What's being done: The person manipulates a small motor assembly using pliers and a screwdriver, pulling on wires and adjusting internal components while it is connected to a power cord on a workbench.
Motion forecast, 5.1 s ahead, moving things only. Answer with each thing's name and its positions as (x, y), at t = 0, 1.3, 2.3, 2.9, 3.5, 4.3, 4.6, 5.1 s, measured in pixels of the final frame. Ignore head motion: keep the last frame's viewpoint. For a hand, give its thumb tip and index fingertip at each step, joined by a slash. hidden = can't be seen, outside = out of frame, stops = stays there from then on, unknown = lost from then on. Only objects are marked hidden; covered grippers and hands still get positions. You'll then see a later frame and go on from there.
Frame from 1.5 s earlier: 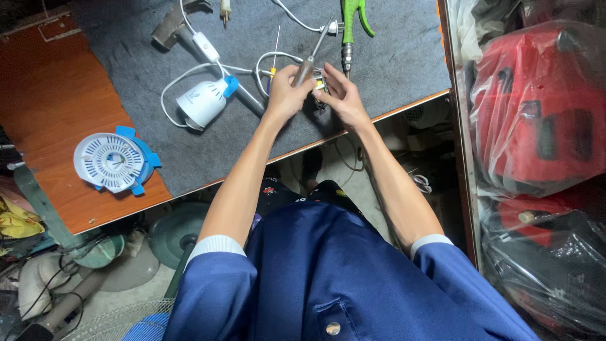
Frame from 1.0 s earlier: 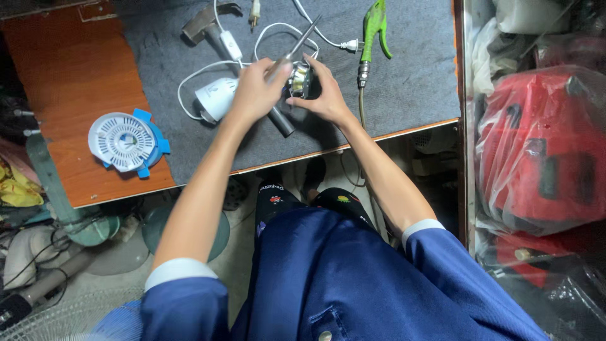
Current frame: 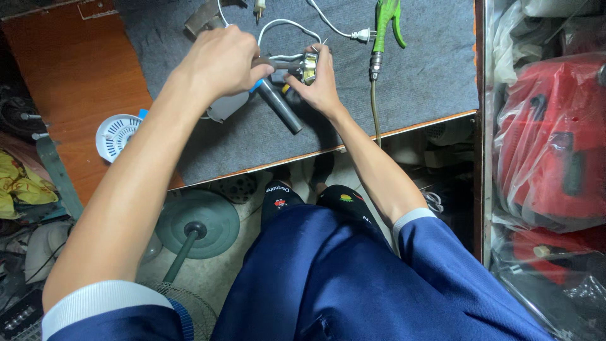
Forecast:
gray metal pliers: (271, 64) (266, 89) (267, 84) (272, 81) (274, 96) (268, 83) (268, 92) (274, 104)
left hand: (267, 72)/(249, 65) (267, 99)/(255, 91) (267, 97)/(253, 96) (267, 103)/(253, 88) (273, 109)/(267, 100) (266, 107)/(253, 83) (269, 106)/(262, 101) (277, 114)/(273, 108)
right hand: (287, 78)/(310, 49) (289, 73)/(304, 42) (295, 59)/(308, 37) (293, 60)/(301, 39) (294, 60)/(303, 37) (290, 61)/(296, 37) stops

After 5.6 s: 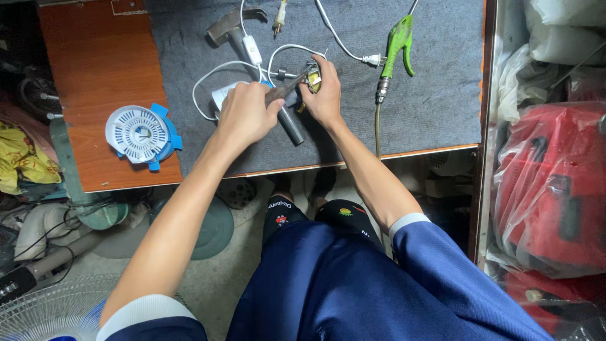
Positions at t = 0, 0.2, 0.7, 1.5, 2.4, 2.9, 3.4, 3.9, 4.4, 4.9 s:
small motor with yellow coil: (313, 77) (314, 77) (312, 78) (310, 77) (311, 77) (313, 79) (319, 88) (319, 85) (315, 76) (311, 81)
gray metal pliers: (281, 91) (282, 93) (287, 105) (298, 113) (307, 111) (278, 117) (263, 98) (272, 90) (284, 85) (284, 90)
left hand: (281, 103)/(270, 99) (283, 103)/(271, 104) (288, 112)/(283, 113) (300, 120)/(306, 127) (315, 121)/(319, 118) (283, 131)/(282, 126) (258, 110)/(256, 95) (265, 103)/(265, 88) (279, 101)/(267, 96) (261, 118)/(270, 85)
right hand: (303, 81)/(314, 55) (305, 81)/(315, 55) (305, 82)/(313, 57) (305, 80)/(311, 56) (303, 78)/(312, 55) (292, 86)/(312, 54) (306, 99)/(318, 72) (303, 93)/(315, 77) (299, 83)/(310, 71) (297, 96)/(307, 72)

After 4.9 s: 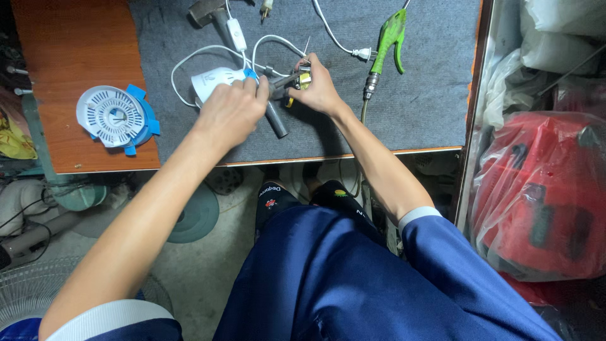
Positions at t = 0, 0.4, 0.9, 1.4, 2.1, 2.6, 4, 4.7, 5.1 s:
small motor with yellow coil: (304, 77) (304, 76) (304, 76) (305, 77) (303, 77) (301, 75) (291, 80) (289, 69) (288, 68)
gray metal pliers: (275, 86) (271, 93) (274, 93) (275, 104) (280, 101) (279, 97) (255, 95) (251, 73) (253, 78)
left hand: (249, 114)/(260, 80) (269, 110)/(254, 107) (271, 108)/(258, 95) (278, 113)/(274, 114) (281, 113)/(275, 113) (280, 107)/(272, 107) (252, 92)/(257, 105) (252, 86)/(243, 81) (255, 90)/(249, 93)
right hand: (289, 91)/(300, 67) (287, 90)/(303, 60) (293, 85)/(301, 64) (292, 86)/(302, 65) (291, 86)/(300, 67) (293, 84)/(300, 64) (280, 90)/(301, 41) (286, 79)/(290, 37) (285, 77)/(290, 38)

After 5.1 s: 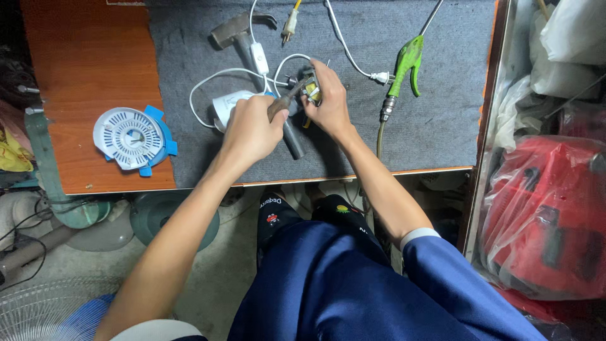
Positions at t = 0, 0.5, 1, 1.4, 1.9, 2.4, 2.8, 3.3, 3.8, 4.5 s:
gray metal pliers: (283, 100) (279, 90) (292, 83) (287, 89) (290, 98) (292, 106) (298, 89) (295, 90) (298, 104) (306, 87)
left hand: (285, 112)/(278, 114) (279, 102)/(271, 99) (288, 89)/(275, 84) (290, 98)/(282, 94) (293, 106)/(286, 104) (295, 114)/(285, 107) (292, 106)/(288, 106) (301, 102)/(291, 112) (300, 113)/(297, 127) (291, 90)/(288, 78)

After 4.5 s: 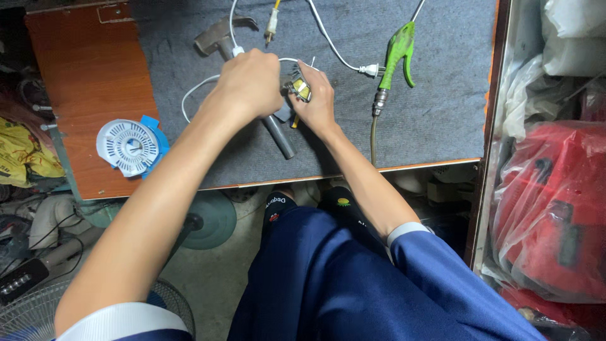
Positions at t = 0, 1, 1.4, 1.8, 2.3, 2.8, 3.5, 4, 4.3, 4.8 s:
small motor with yellow coil: (300, 86) (299, 87) (298, 86) (298, 86) (300, 88) (301, 89) (301, 94) (301, 100) (301, 89) (298, 86)
gray metal pliers: (283, 89) (268, 75) (269, 80) (266, 98) (272, 112) (274, 115) (284, 123) (265, 130) (267, 120) (278, 104)
left hand: (267, 94)/(264, 82) (263, 77)/(244, 62) (262, 86)/(250, 76) (268, 109)/(258, 111) (276, 120)/(273, 124) (281, 121)/(276, 128) (288, 133)/(291, 136) (267, 140)/(265, 137) (267, 136)/(258, 129) (266, 130)/(271, 127)
right hand: (293, 93)/(299, 61) (292, 93)/(297, 63) (291, 91)/(296, 63) (291, 90)/(299, 64) (292, 93)/(299, 66) (294, 94)/(300, 67) (291, 95)/(294, 71) (293, 120)/(296, 82) (284, 101)/(295, 82) (285, 94)/(295, 80)

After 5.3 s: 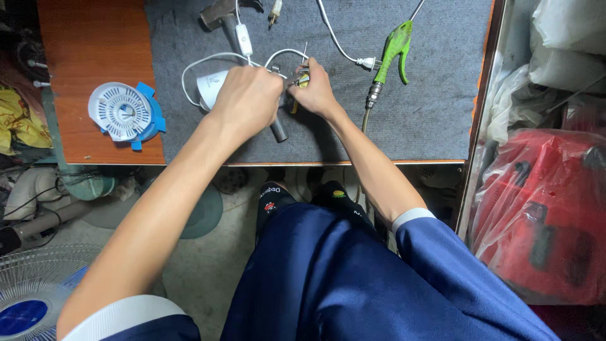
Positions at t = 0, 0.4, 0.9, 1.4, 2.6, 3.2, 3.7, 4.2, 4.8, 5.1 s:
small motor with yellow coil: (302, 77) (303, 78) (305, 81) (306, 79) (304, 68) (308, 62) (310, 71) (307, 63) (304, 63) (302, 60)
gray metal pliers: (286, 84) (296, 86) (293, 97) (294, 108) (267, 87) (263, 87) (265, 94) (268, 99) (266, 102) (263, 103)
left hand: (268, 97)/(267, 97) (278, 101)/(277, 99) (287, 119)/(280, 96) (297, 126)/(283, 107) (267, 101)/(258, 99) (261, 103)/(248, 108) (263, 108)/(251, 111) (268, 113)/(258, 114) (267, 116)/(259, 117) (264, 116)/(260, 115)
right hand: (291, 84)/(301, 70) (294, 86)/(302, 72) (296, 86)/(305, 74) (295, 88)/(305, 75) (293, 79)/(298, 65) (297, 76)/(304, 68) (300, 88)/(308, 68) (288, 79)/(307, 55) stops

